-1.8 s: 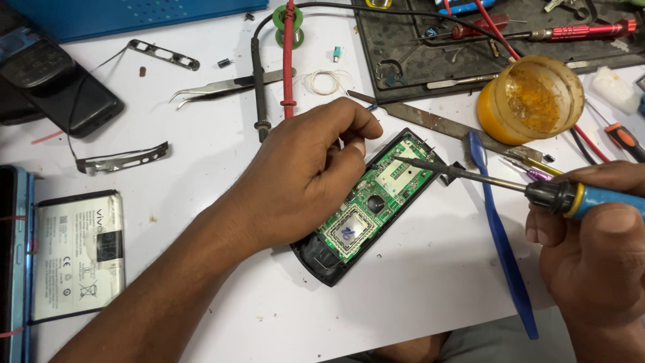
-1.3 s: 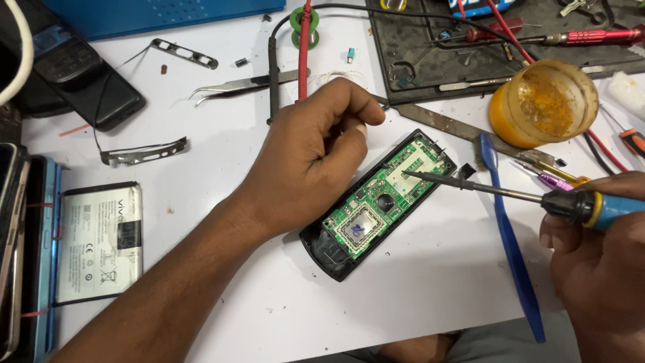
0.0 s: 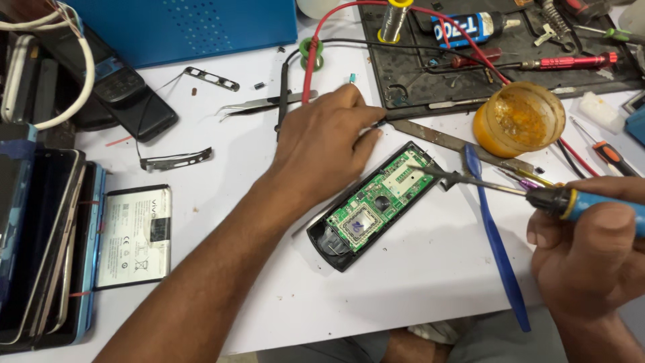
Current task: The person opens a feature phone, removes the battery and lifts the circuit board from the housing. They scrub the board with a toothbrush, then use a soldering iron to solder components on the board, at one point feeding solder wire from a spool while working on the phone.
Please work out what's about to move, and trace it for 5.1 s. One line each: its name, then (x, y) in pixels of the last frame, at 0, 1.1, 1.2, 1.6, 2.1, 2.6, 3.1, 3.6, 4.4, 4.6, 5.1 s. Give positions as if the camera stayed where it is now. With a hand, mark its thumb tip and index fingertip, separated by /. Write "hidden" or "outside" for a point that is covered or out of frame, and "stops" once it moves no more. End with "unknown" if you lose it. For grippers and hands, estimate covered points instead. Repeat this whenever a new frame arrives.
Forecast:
blue and yellow soldering iron: (552, 201) (555, 194) (554, 194) (566, 194) (581, 180) (577, 177) (575, 179) (574, 179) (577, 181) (589, 177) (581, 176)
tiny blue-black component with wire leads: (380, 123) hidden hidden hidden (399, 152) (407, 165) (408, 168) (408, 168) hidden hidden hidden
left hand: (377, 130)/(382, 117) (375, 148)/(378, 146) (375, 145)/(375, 146) (377, 133)/(380, 131) (387, 148)/(394, 144) (396, 160)/(394, 148) (398, 161)/(393, 148) (398, 161)/(395, 148) (392, 159)/(387, 142) (388, 159)/(386, 140) (378, 158)/(380, 137)
right hand: (607, 207)/(570, 203) (612, 200)/(589, 196) (616, 202)/(592, 195) (638, 196)/(601, 195) outside/(593, 193) outside/(587, 194) outside/(582, 198) outside/(580, 201) outside/(585, 203) outside/(592, 200) outside/(591, 197)

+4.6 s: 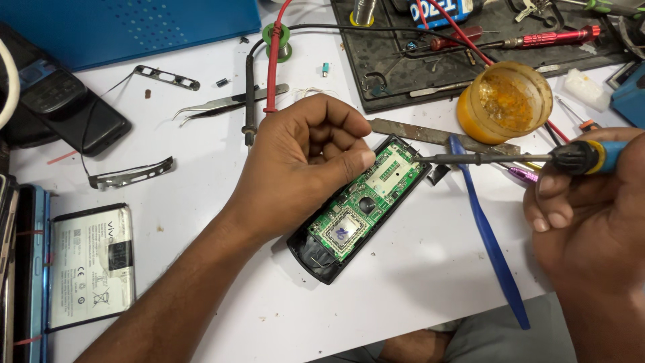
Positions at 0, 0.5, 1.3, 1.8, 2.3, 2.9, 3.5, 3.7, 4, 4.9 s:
blue and yellow soldering iron: (577, 157) (569, 157) (572, 132) (571, 138) (569, 140) (568, 143) (544, 158) (537, 164) (530, 168) (525, 174)
left hand: (370, 154)/(366, 134) (360, 153)/(360, 130) (378, 136)/(376, 109) (377, 139)/(378, 110) (374, 139)/(377, 111) (371, 141)/(373, 112) (375, 144)/(375, 116) (376, 145)/(376, 116) (380, 146)/(378, 116) (381, 148)/(379, 115)
right hand: outside/(581, 181) outside/(580, 178) (641, 132)/(579, 151) (641, 135)/(581, 152) outside/(579, 160) (644, 128)/(580, 158) (611, 153)/(578, 158) (599, 165)/(569, 160) (585, 172)/(559, 166) (574, 178)/(554, 167)

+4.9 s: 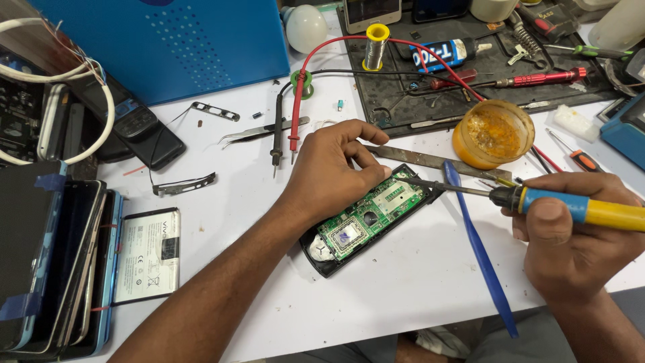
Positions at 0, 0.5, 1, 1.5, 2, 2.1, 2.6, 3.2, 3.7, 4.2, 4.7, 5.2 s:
blue and yellow soldering iron: (509, 198) (510, 202) (506, 202) (503, 203) (502, 202) (502, 202) (504, 203) (536, 198) (534, 196) (540, 195) (534, 191) (534, 190)
left hand: (384, 172)/(384, 145) (386, 174)/(386, 143) (388, 174)/(389, 143) (387, 174)/(389, 144) (387, 175)/(389, 143) (386, 175)/(388, 143) (387, 174)/(389, 143) (385, 175)/(387, 143) (384, 171)/(382, 142) (343, 120)/(333, 122) (212, 57)/(217, 64) (250, 110)/(254, 109)
right hand: (545, 201)/(539, 193) (546, 201)/(543, 195) (538, 201)/(540, 195) (530, 202)/(539, 201) (528, 205)/(538, 201) (528, 205)/(538, 202) (534, 209)/(541, 197) (578, 200)/(564, 195) (577, 202)/(569, 195) (584, 200)/(573, 195) (579, 199)/(562, 191) (579, 196)/(563, 191)

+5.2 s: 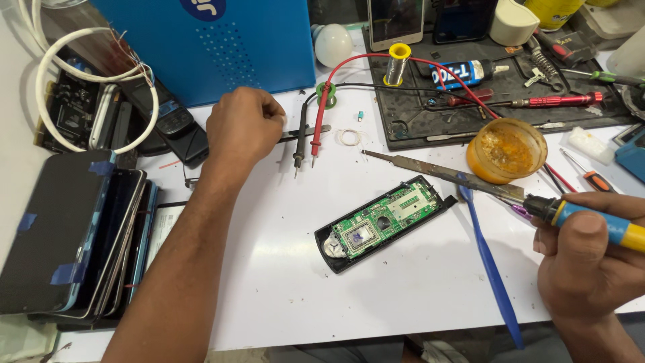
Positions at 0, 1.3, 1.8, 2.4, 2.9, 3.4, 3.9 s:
blue and yellow soldering iron: (543, 209) (574, 193) (573, 194) (568, 194) (568, 194) (567, 194) (573, 195)
left hand: (276, 119)/(279, 118) (410, 191)/(415, 189) (412, 194)/(415, 192) (411, 196)/(415, 194) stops
right hand: (587, 216)/(573, 211) outside/(583, 207) outside/(579, 209) outside/(572, 211) (644, 179)/(570, 213) (642, 180)/(571, 213) outside/(577, 212)

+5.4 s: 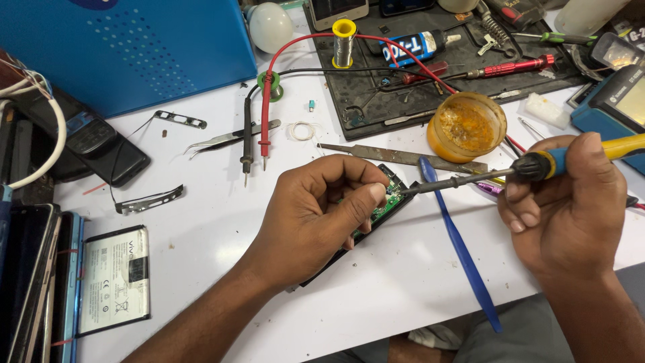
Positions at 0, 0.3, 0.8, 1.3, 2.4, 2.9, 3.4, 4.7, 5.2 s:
blue and yellow soldering iron: (534, 166) (539, 164) (552, 158) (546, 159) (530, 172) (533, 173) (541, 174) (546, 152) (533, 153)
opened black feature phone with green circuit board: (367, 222) (367, 222) (367, 222) (367, 222) (350, 225) (343, 224) stops
black multimeter probe: (247, 136) (247, 136) (247, 136) (247, 136) (247, 136) (247, 136) (247, 136) (247, 136) (235, 124)
tiny dark cylindrical component: hidden hidden hidden hidden hidden (328, 198) hidden hidden (298, 178)
left hand: (377, 193)/(383, 188) (365, 179)/(367, 171) (336, 187)/(340, 165) (337, 194)/(343, 169) (331, 203)/(335, 196) (323, 200)/(324, 187) (329, 206)/(325, 185) (322, 183)/(323, 172) (280, 179)/(296, 174)
right hand: (602, 141)/(541, 178) (609, 147)/(549, 180) (607, 151)/(553, 191) (583, 151)/(546, 188) (583, 166)/(539, 189) (587, 163)/(541, 189) (583, 166)/(544, 198) (596, 162)/(548, 180) (585, 165)/(540, 179)

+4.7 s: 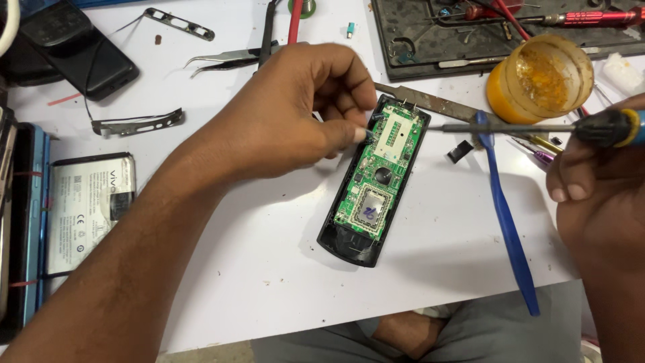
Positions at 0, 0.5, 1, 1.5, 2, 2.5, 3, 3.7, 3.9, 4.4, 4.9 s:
blue and yellow soldering iron: (605, 128) (602, 125) (593, 127) (588, 127) (587, 135) (587, 139) (590, 141) (584, 132) (586, 133) (596, 143) (571, 149)
black multimeter probe: (266, 40) (267, 29) (266, 34) (270, 27) stops
tiny dark cylindrical component: hidden (325, 120) (316, 115) (306, 110) (310, 112) (325, 127) (323, 129) hidden hidden hidden hidden
left hand: (356, 129)/(360, 115) (305, 119)/(323, 116) (297, 116)/(310, 122) (291, 117)/(307, 99) (296, 112)/(297, 106) (317, 121)/(319, 125) (312, 122)/(310, 123) (311, 119)/(313, 123) (317, 115)/(319, 117) (364, 135)/(361, 140) (365, 141)/(365, 143)
right hand: outside/(597, 161) outside/(598, 157) outside/(601, 144) outside/(601, 136) outside/(601, 144) outside/(601, 143) outside/(593, 156) outside/(599, 138) outside/(605, 139) outside/(599, 156) (605, 150)/(581, 154)

